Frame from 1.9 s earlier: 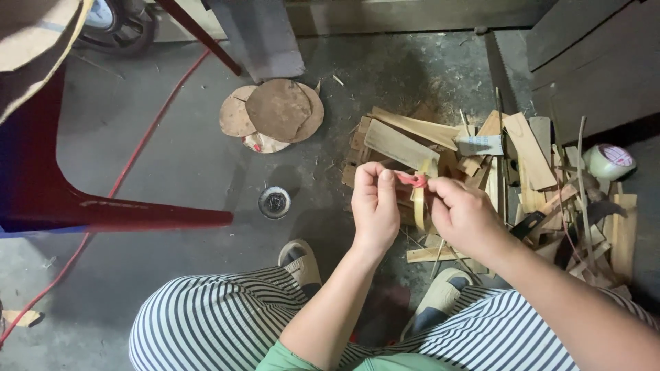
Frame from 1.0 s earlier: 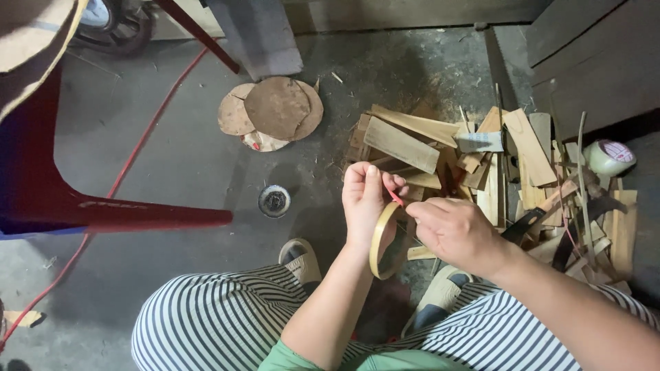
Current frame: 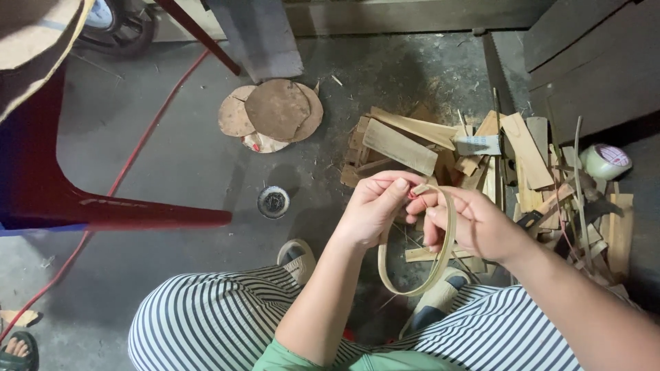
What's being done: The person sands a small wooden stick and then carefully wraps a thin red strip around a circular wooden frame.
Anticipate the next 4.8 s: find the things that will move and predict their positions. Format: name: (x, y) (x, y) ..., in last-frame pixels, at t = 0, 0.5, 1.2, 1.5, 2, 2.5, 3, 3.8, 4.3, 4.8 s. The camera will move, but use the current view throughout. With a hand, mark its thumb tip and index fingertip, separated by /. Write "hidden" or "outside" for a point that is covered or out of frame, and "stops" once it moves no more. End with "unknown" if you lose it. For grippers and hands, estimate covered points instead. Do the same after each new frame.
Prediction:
circular bamboo frame: (417, 240) (422, 246) (463, 247) (471, 236) (482, 249) (487, 248) (448, 240) (426, 244) (437, 239) (437, 243)
thin red strip: (412, 194) (408, 194) (427, 199) (429, 199) (438, 208) (439, 208) (429, 191) (411, 195) (422, 192) (424, 194)
left hand: (406, 177)/(420, 179) (400, 170)/(415, 187) (415, 199)/(431, 184) (420, 200)/(428, 187) (431, 209)/(433, 202) (433, 209)/(438, 212) (421, 187)/(424, 183) (405, 175)/(409, 184) (412, 179)/(418, 181) (416, 182)/(418, 185)
right hand: (427, 207)/(410, 208) (439, 210)/(424, 216) (451, 207)/(440, 220) (444, 200)/(442, 187) (448, 198)/(445, 198) (453, 193)/(447, 194) (447, 199)/(441, 191) (440, 212)/(423, 215) (445, 216)/(430, 217) (443, 214)/(424, 205)

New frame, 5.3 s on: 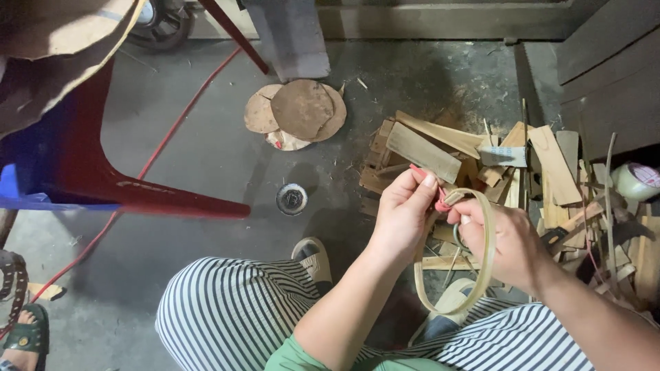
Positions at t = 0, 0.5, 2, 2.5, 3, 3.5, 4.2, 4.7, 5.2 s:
circular bamboo frame: (454, 251) (425, 233) (493, 203) (474, 217) (510, 200) (528, 213) (527, 237) (531, 231) (525, 227)
thin red strip: (441, 203) (438, 198) (463, 224) (464, 218) (470, 226) (463, 222) (467, 221) (469, 216) (462, 228)
left hand: (428, 177)/(435, 185) (428, 180)/(434, 184) (451, 225)/(445, 228) (457, 227)/(451, 225) (460, 228)/(461, 225) (457, 220)/(457, 222) (459, 222)/(462, 216) (459, 210)/(464, 207) (459, 218)/(457, 221)
right hand: (467, 225)/(452, 220) (470, 215)/(467, 209) (474, 220)/(473, 205) (476, 237)/(462, 219) (478, 221)/(473, 216) (475, 243)/(463, 226) (478, 224)/(478, 213) (474, 208)/(475, 198) (469, 218)/(463, 215)

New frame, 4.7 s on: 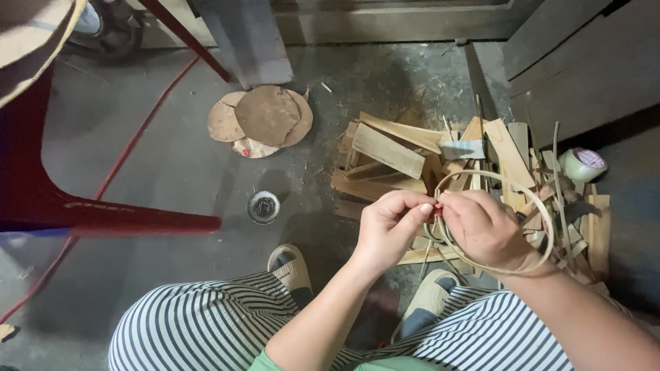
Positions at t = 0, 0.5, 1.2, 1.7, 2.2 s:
circular bamboo frame: (494, 222) (488, 218) (474, 205) (478, 207) (490, 203)
thin red strip: (436, 211) (430, 224) (420, 204) (427, 208) (429, 204)
left hand: (427, 206)/(431, 203) (427, 214)/(425, 218) (404, 195)/(408, 200) (413, 204)/(413, 202) (419, 205)/(423, 198)
right hand: (441, 203)/(441, 194) (436, 213)/(430, 211) (439, 206)/(440, 218) (438, 218)/(429, 206) (443, 207)/(440, 200)

